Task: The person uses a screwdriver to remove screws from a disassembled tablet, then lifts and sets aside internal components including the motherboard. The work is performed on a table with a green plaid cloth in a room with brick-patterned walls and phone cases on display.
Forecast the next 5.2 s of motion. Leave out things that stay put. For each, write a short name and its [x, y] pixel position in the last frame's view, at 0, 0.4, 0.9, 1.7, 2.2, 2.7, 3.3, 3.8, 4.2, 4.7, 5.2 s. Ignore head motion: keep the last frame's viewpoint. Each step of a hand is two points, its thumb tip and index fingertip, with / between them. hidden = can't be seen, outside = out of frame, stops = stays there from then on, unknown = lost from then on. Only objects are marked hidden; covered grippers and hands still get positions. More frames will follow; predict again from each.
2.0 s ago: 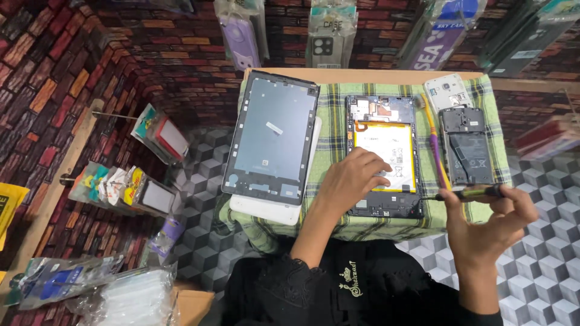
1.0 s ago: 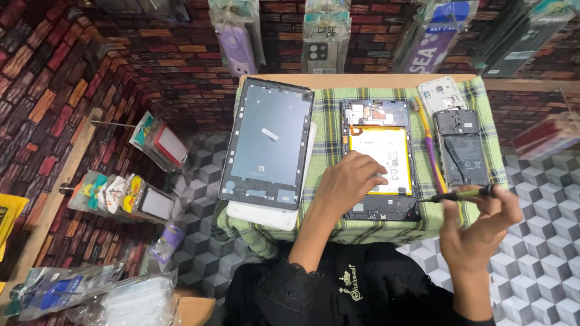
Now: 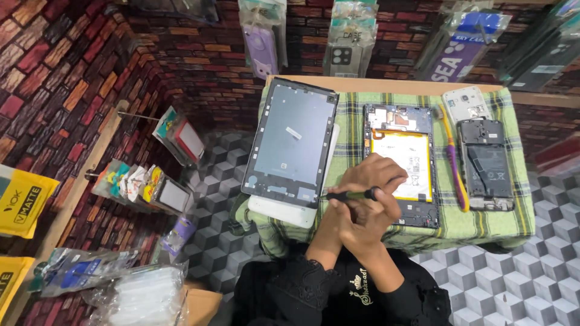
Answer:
green and black screwdriver: [349, 195] [350, 198] [416, 195] [449, 170] [448, 168] [444, 168] [446, 172] [447, 174] [438, 198] [411, 213] [403, 209]
left hand: [403, 183]/[401, 177] [405, 183]/[402, 177] [405, 179]/[401, 174] [398, 173]/[397, 166] [391, 169]/[391, 164] [389, 171]/[388, 167] [389, 173]/[387, 167] [393, 172]/[393, 155] [385, 151]/[387, 141] [390, 152]/[392, 144] [391, 154]/[392, 147]
right hand: [337, 199]/[374, 188] [337, 201]/[371, 194] [393, 193]/[463, 195] [442, 168]/[501, 169] [438, 167]/[499, 168] [432, 166]/[497, 167] [431, 169]/[495, 175] [436, 171]/[501, 181] [415, 201]/[484, 192] [397, 217]/[438, 208] [391, 217]/[428, 203]

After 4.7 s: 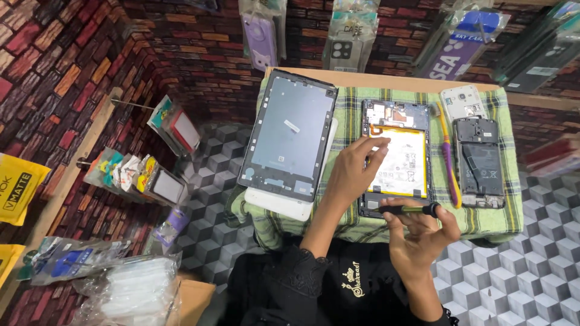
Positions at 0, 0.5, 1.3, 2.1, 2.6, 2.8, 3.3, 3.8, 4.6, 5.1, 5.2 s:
green and black screwdriver: [404, 209] [397, 205] [388, 203] [389, 201] [383, 205] [380, 203] [390, 198] [378, 201] [385, 199] stops
right hand: [390, 212]/[431, 204] [384, 212]/[421, 199] [379, 209]/[409, 195] [378, 212]/[408, 196] [368, 207]/[398, 198] [375, 213]/[397, 197] [375, 204]/[413, 187] [371, 208]/[396, 194] [372, 205]/[408, 189] [376, 207]/[404, 189] [372, 204]/[411, 188]

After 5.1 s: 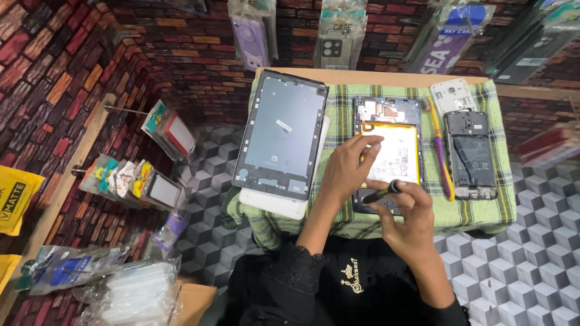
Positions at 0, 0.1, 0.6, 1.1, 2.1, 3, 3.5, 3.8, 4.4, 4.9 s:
green and black screwdriver: [379, 194] [380, 194] [379, 194] [445, 182] [455, 124] [407, 93] [411, 93] [419, 93] stops
left hand: [378, 146]/[380, 141] [378, 145]/[380, 139] [377, 146]/[379, 142] [377, 147]/[378, 142] [368, 147]/[369, 133] [366, 124]/[369, 106] [373, 120]/[373, 108] stops
right hand: [372, 203]/[399, 184] [368, 201]/[406, 183] [370, 206]/[400, 187] [432, 176]/[488, 172] [437, 128]/[497, 117] [402, 96]/[434, 72] [407, 96]/[439, 77] [413, 98]/[446, 81] [417, 101]/[450, 81] [414, 97]/[450, 85]

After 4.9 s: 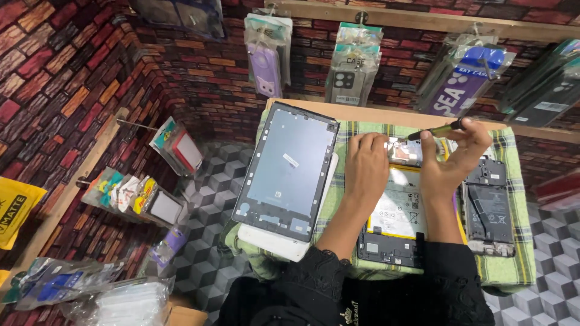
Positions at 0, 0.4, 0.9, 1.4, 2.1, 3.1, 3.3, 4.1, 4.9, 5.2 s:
green and black screwdriver: [431, 132] [429, 131] [425, 131] [426, 133] [460, 138] [447, 136] [446, 136] [446, 135] [452, 134] [443, 138]
left hand: [386, 150]/[386, 139] [382, 152]/[384, 140] [381, 152]/[382, 141] [381, 151]/[382, 139] [377, 134]/[380, 132] [308, 137]/[328, 135] [316, 138]/[318, 125] [310, 140]/[290, 129] [393, 146]/[396, 139] [395, 155]/[393, 147]
right hand: [426, 133]/[464, 125] [425, 139]/[460, 125] [419, 138]/[455, 123] [418, 137]/[455, 124] [451, 136]/[506, 133] [439, 134]/[488, 127] [437, 135]/[486, 126] [435, 135]/[484, 124] [441, 134]/[491, 123] [435, 139]/[475, 119]

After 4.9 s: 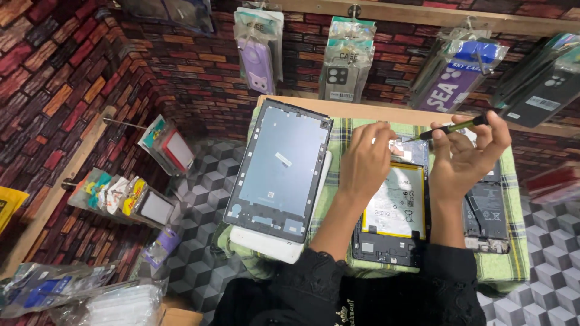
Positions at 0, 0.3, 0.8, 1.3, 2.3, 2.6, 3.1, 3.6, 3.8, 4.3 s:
green and black screwdriver: [446, 129] [438, 134] [425, 139] [420, 141] [427, 144] [428, 144] [420, 142] [424, 145] [435, 145] [447, 143]
left hand: [387, 142]/[391, 135] [389, 151]/[387, 143] [387, 152]/[387, 143] [387, 152]/[387, 143] [386, 151]/[386, 143] [387, 151]/[387, 143] [386, 151]/[385, 144] [384, 153]/[384, 144] [390, 153]/[388, 148] [395, 156]/[393, 152]
right hand: [435, 130]/[485, 118] [429, 135]/[469, 114] [418, 142]/[452, 118] [412, 147]/[442, 127] [427, 147]/[455, 131] [427, 147]/[455, 130] [417, 146]/[445, 128] [415, 145]/[446, 131] [427, 144]/[465, 135] [445, 141]/[491, 138]

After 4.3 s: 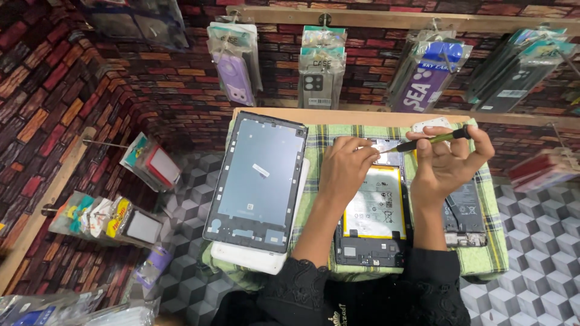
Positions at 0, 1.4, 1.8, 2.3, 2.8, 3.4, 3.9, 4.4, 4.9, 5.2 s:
green and black screwdriver: [424, 141] [405, 137] stops
left hand: [377, 157]/[374, 153] [364, 144]/[362, 131] [362, 143]/[358, 134] stops
right hand: [422, 139]/[464, 133] [399, 138]/[429, 126] [398, 139]/[427, 127] [398, 139]/[424, 125] [401, 140]/[430, 125] [401, 140]/[431, 129] [409, 140]/[435, 127] [399, 143]/[431, 128] [404, 141]/[431, 123] [397, 138]/[432, 123]

